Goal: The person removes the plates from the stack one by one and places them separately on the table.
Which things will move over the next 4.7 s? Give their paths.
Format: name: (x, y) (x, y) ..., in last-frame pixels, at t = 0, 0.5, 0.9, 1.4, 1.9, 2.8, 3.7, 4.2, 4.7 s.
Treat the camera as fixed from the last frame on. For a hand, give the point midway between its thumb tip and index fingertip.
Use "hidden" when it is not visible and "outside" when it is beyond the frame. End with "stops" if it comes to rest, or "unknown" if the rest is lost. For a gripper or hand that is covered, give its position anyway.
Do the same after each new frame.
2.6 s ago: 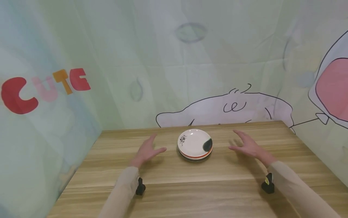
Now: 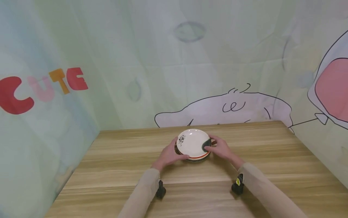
white plate with dark green patch: (194, 142) (196, 143) (198, 143) (200, 144) (200, 144) (205, 140) (220, 136) (225, 137) (230, 138)
right hand: (200, 140) (201, 140) (204, 139) (206, 139) (206, 139) (213, 136) (228, 133) (233, 134) (236, 136)

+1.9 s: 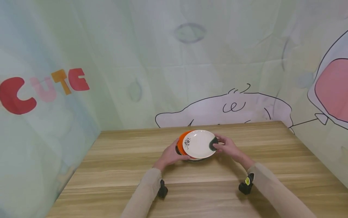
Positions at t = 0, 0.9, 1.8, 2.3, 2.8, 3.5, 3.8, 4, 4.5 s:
white plate with dark green patch: (200, 144) (206, 140) (220, 136) (225, 137) (230, 138) (231, 142) (231, 144) stops
right hand: (206, 139) (213, 136) (228, 133) (233, 135) (236, 136) (237, 141) (237, 143) stops

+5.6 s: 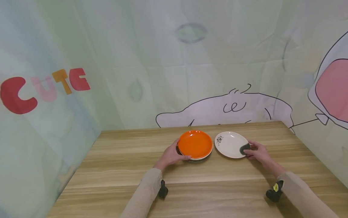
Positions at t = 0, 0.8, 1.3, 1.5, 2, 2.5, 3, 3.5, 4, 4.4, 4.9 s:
right hand: (238, 145) (240, 139) (228, 136) (222, 137) (211, 139) (203, 140) (203, 141) (202, 142) (203, 142) stops

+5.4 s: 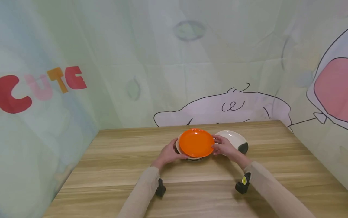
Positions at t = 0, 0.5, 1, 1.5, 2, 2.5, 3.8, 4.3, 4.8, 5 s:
orange plate: (197, 143) (199, 143) (203, 143) (214, 141) (228, 140) (242, 141) (261, 141) (267, 142) stops
right hand: (204, 140) (206, 140) (211, 140) (221, 139) (236, 139) (249, 141) (268, 146) (274, 147) stops

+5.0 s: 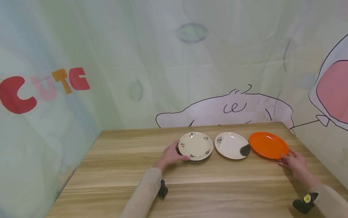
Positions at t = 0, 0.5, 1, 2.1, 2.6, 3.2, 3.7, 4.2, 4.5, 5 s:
right hand: (277, 150) (276, 151) (276, 151) (264, 138) (242, 135) (222, 136) (212, 140) (205, 143) (203, 144) (202, 145)

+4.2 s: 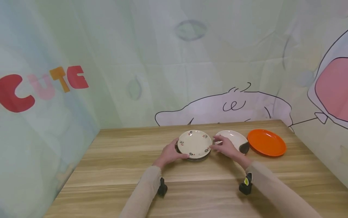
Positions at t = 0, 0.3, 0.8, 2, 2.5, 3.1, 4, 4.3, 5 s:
cream plate with floral rim: (195, 144) (195, 144) (195, 144) (196, 144) (197, 145) (200, 144) (210, 145) (216, 147) (226, 157)
right hand: (204, 141) (202, 143) (201, 143) (203, 141) (204, 141) (208, 141) (219, 141) (225, 144) (235, 152)

